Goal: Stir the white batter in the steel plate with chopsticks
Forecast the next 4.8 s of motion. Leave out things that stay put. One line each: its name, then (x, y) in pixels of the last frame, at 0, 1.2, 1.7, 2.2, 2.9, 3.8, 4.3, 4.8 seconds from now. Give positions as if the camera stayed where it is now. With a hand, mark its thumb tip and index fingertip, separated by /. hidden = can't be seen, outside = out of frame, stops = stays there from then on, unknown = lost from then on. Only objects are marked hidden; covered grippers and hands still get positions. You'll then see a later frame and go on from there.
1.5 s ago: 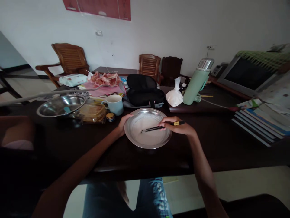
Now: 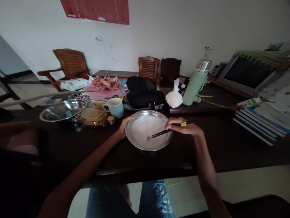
pair of black chopsticks with gold bands: (168, 131) (169, 129) (164, 130) (162, 125) (166, 126) (166, 121) (177, 122) (167, 127)
right hand: (168, 126)/(165, 130) (167, 125)/(165, 128) (164, 124)/(162, 128) (166, 119)/(164, 124) (166, 115)/(166, 124) (167, 117)/(170, 121) (171, 119)/(174, 122) (168, 121)/(171, 124)

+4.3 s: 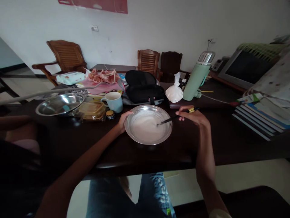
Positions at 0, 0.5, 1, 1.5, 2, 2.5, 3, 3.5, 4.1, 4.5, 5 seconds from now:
pair of black chopsticks with gold bands: (176, 117) (166, 122) (169, 117) (175, 121) (162, 122) (175, 119) (162, 122) (175, 125) (173, 126) (163, 125) (161, 119)
right hand: (170, 115)/(173, 117) (168, 117)/(170, 120) (168, 118)/(169, 119) (169, 119)/(170, 121) (167, 120)/(167, 122) (169, 119)/(169, 121) (167, 120)/(167, 123) (168, 120)/(167, 123) (167, 120)/(166, 123) (166, 121)/(164, 124) (162, 118)/(161, 121)

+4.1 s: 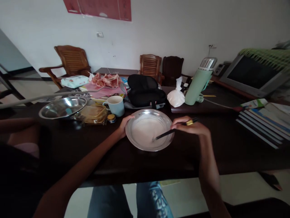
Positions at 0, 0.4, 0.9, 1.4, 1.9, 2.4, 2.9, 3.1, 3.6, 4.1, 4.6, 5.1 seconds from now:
pair of black chopsticks with gold bands: (175, 130) (166, 129) (164, 123) (163, 130) (169, 128) (174, 126) (175, 126) (163, 126) (164, 127) (164, 127) (166, 129) (163, 125)
right hand: (169, 124)/(168, 127) (168, 124)/(166, 127) (165, 122)/(163, 125) (161, 123)/(159, 128) (167, 123)/(167, 128) (171, 122)/(170, 127) (172, 122)/(171, 126) (164, 123)/(160, 126) (165, 124)/(162, 127) (165, 126)/(162, 128) (166, 124)/(164, 128) (165, 122)/(163, 124)

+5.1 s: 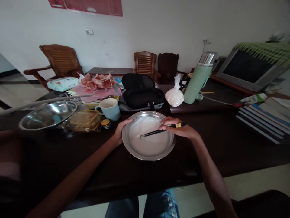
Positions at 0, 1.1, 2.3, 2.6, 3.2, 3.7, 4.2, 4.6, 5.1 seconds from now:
pair of black chopsticks with gold bands: (164, 130) (175, 122) (171, 124) (165, 129) (179, 129) (166, 134) (171, 125) (176, 125) (175, 135)
right hand: (166, 126)/(163, 129) (174, 120)/(171, 125) (170, 125)/(167, 127) (169, 127)/(166, 130) (174, 126)/(172, 131) (169, 130)/(166, 133) (170, 125)/(166, 128) (172, 126)/(169, 130) (173, 131)/(171, 136)

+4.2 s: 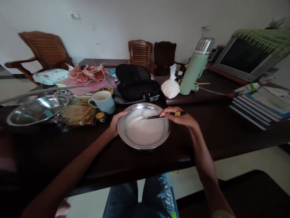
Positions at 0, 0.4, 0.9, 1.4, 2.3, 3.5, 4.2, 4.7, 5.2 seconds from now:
pair of black chopsticks with gold bands: (165, 116) (170, 116) (169, 126) (167, 119) (170, 127) (164, 118) (165, 117) (168, 125) (168, 115)
right hand: (164, 116)/(161, 119) (166, 117)/(163, 121) (167, 122)/(165, 126) (167, 119)/(164, 122) (166, 123)/(163, 127) (164, 118)/(162, 121) (165, 116)/(163, 121) (164, 117)/(163, 124) (165, 115)/(163, 121)

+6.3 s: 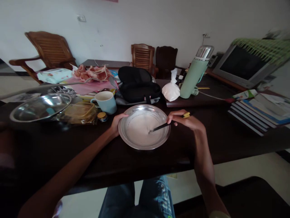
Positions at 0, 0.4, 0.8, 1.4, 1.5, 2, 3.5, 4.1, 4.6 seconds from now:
pair of black chopsticks with gold bands: (169, 123) (161, 126) (159, 123) (163, 126) (162, 121) (169, 124) (171, 117) (165, 116) (163, 125)

